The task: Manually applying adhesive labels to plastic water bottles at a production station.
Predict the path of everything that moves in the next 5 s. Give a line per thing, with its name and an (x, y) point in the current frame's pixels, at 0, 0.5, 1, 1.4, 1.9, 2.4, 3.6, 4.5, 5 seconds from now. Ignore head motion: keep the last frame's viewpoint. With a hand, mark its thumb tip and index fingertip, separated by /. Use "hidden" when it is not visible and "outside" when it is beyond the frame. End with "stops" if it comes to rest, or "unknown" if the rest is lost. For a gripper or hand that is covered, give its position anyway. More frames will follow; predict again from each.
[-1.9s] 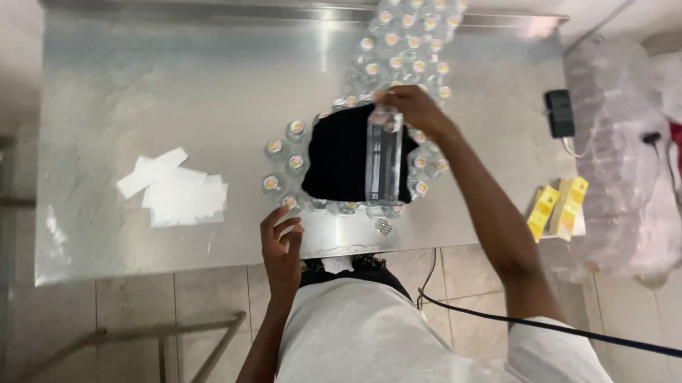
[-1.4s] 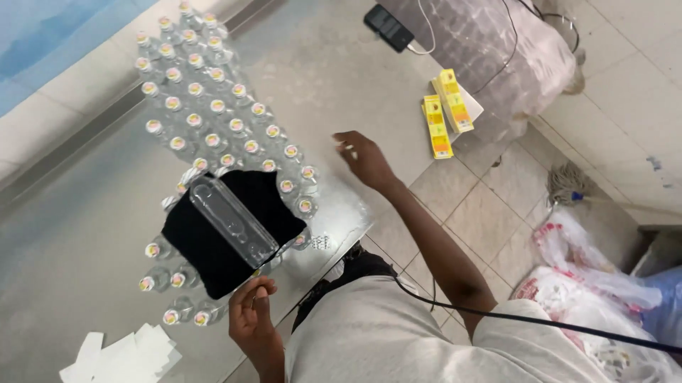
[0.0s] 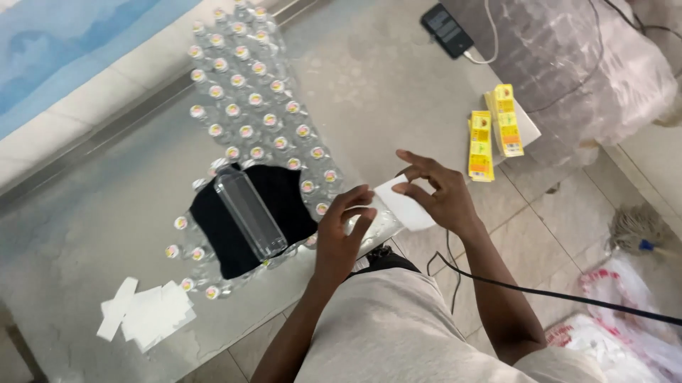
yellow adhesive label: (405, 202) (314, 226) (312, 209) (293, 228) (275, 231) (241, 290) (249, 264) (254, 230) (260, 231)
white label backing strip: (405, 202) (342, 211) (341, 196) (328, 203) (319, 227) (279, 257) (132, 301) stops
left hand: (366, 210)/(362, 188) (301, 216)/(300, 208) (279, 222)/(281, 217) (260, 212)/(260, 202) (256, 283)/(268, 242) (187, 299)/(209, 273) (244, 260)/(246, 250) (245, 243)/(236, 240) (251, 243)/(241, 239)
right hand: (401, 184)/(405, 151) (304, 225)/(298, 205) (337, 194)/(337, 196) (326, 199)/(321, 186) (302, 230)/(305, 227) (245, 291)/(238, 285) (297, 296)/(287, 301) (276, 219)/(279, 214) (276, 222)/(282, 215)

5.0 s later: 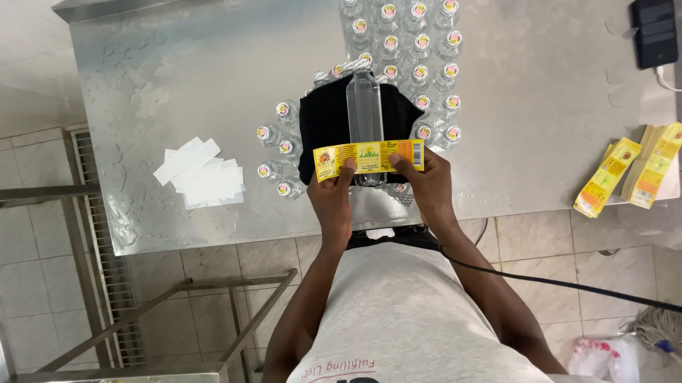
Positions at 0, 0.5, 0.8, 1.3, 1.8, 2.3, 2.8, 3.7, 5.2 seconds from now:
clear plastic water bottle: (365, 122) (365, 122) (367, 119) (398, 118) (411, 131) (511, 146) (623, 126) (232, 324) hidden
yellow adhesive label: (369, 157) (368, 160) (367, 152) (420, 173) (449, 173) (523, 184) (526, 119) (254, 319) hidden
left hand: (353, 164)/(341, 155) (354, 164)/(341, 151) (357, 161)/(348, 148) (334, 146)/(316, 107) (429, 112)/(391, 99) (553, 149)/(509, 102) (537, 184)/(541, 148) (262, 313)/(235, 309) (154, 246)/(149, 264)
right hand: (390, 156)/(394, 151) (385, 162)/(393, 155) (370, 170)/(394, 153) (424, 199)/(444, 153) (440, 184)/(473, 136) (499, 197)/(504, 149) (580, 130)/(620, 104) (261, 344)/(223, 310) (328, 242)/(320, 217)

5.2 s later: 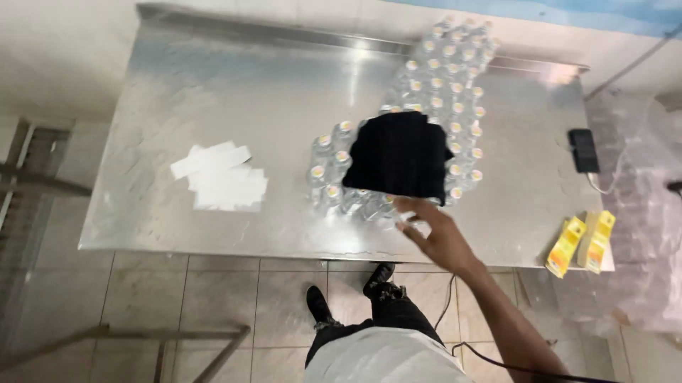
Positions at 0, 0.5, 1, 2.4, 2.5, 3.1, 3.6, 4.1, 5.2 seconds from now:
clear plastic water bottle: (489, 50) (494, 42) (518, 62) (435, 141) stops
yellow adhesive label: (566, 246) (566, 246) (566, 246) (566, 246) (570, 242) (582, 224) (513, 172) (496, 164) (524, 183)
white label backing strip: hidden hidden hidden hidden hidden (601, 219) (529, 167) (509, 158) (537, 178)
right hand: (396, 230)/(392, 206) (497, 32)/(497, 34) (521, 48)/(527, 44) (542, 266)/(548, 251) (552, 263)/(554, 251) (631, 213)/(637, 207) (542, 160)/(561, 146) (505, 164)/(512, 151) (556, 166)/(567, 155)

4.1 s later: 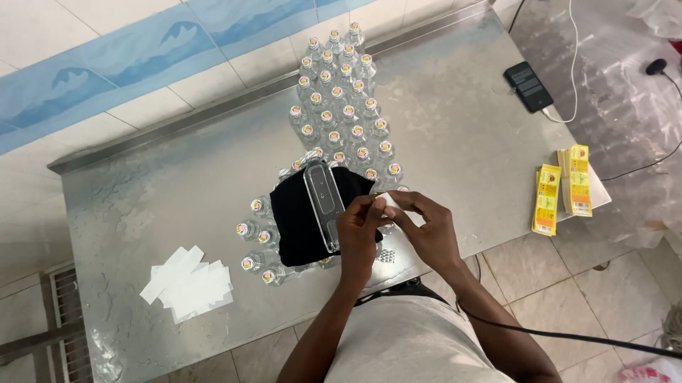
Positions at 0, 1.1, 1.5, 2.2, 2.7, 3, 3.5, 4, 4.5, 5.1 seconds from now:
yellow adhesive label: (388, 204) (434, 200) (426, 202) (411, 232) (408, 206) (384, 221) (411, 209) (391, 228) (344, 238) (378, 210)
white label backing strip: (388, 204) (432, 201) (424, 201) (410, 232) (407, 208) (385, 220) (410, 211) (389, 233) (318, 249) (194, 273)
left hand: (382, 198)/(387, 197) (417, 229)/(405, 207) (394, 216)/(391, 209) (398, 223)/(399, 216) (373, 211)/(374, 204) (351, 202)/(349, 194) (375, 226)/(360, 210) (407, 247)/(400, 215) (276, 248)/(300, 238) (164, 286)/(156, 304)
right hand: (386, 212)/(389, 195) (446, 182)/(455, 163) (441, 195)/(481, 167) (402, 216)/(397, 209) (461, 203)/(449, 207) (447, 211)/(442, 207) (441, 201)/(435, 199) (398, 234)/(394, 231) (372, 238)/(363, 236) (417, 210)/(415, 208)

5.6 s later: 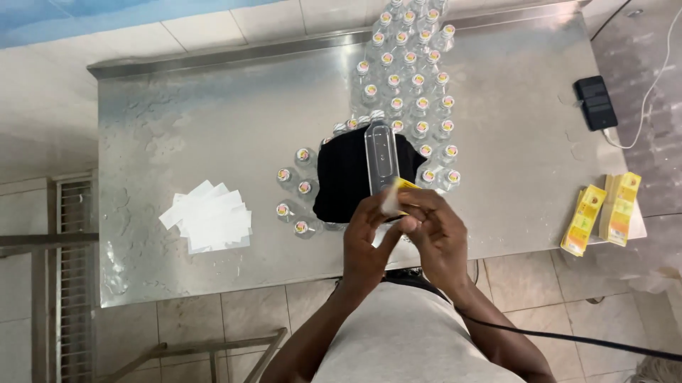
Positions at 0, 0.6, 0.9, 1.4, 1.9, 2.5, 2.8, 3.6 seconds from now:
clear plastic water bottle: (382, 157) (382, 157) (382, 157) (382, 157) (387, 161) (379, 183) (372, 183) (493, 197)
yellow adhesive label: (399, 195) (391, 189) (384, 192) (381, 192) (384, 186) (416, 213) (415, 198) (436, 228)
left hand: (409, 225)/(397, 194) (379, 195)/(358, 185) (368, 189)/(338, 184) (367, 187)/(341, 181) (372, 188)/(347, 178) (374, 179)/(332, 130) (371, 160)/(344, 145) (533, 208)/(479, 155)
right hand: (415, 211)/(411, 195) (422, 190)/(416, 192) (408, 185)/(408, 186) (403, 187)/(407, 184) (386, 194)/(413, 179) (406, 241)/(425, 184) (430, 224)/(464, 179) (462, 237)/(467, 190)

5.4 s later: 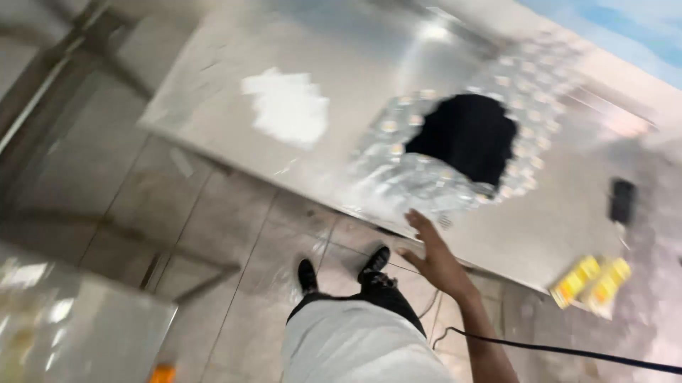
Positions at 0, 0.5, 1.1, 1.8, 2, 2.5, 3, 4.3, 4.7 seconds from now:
clear plastic water bottle: (581, 73) (581, 73) (582, 74) (511, 131) (510, 133) (503, 133) stops
yellow adhesive label: (575, 281) (575, 281) (575, 281) (575, 281) (575, 281) (575, 281) (579, 277) (574, 189) (579, 205)
right hand: (405, 249)/(417, 212) (563, 152)/(565, 147) (568, 71)/(572, 73) (508, 91)/(504, 105) (520, 97)/(512, 111) (558, 296)/(568, 278) (570, 297)/(571, 289) (584, 179)/(594, 170) (588, 189)/(596, 182)

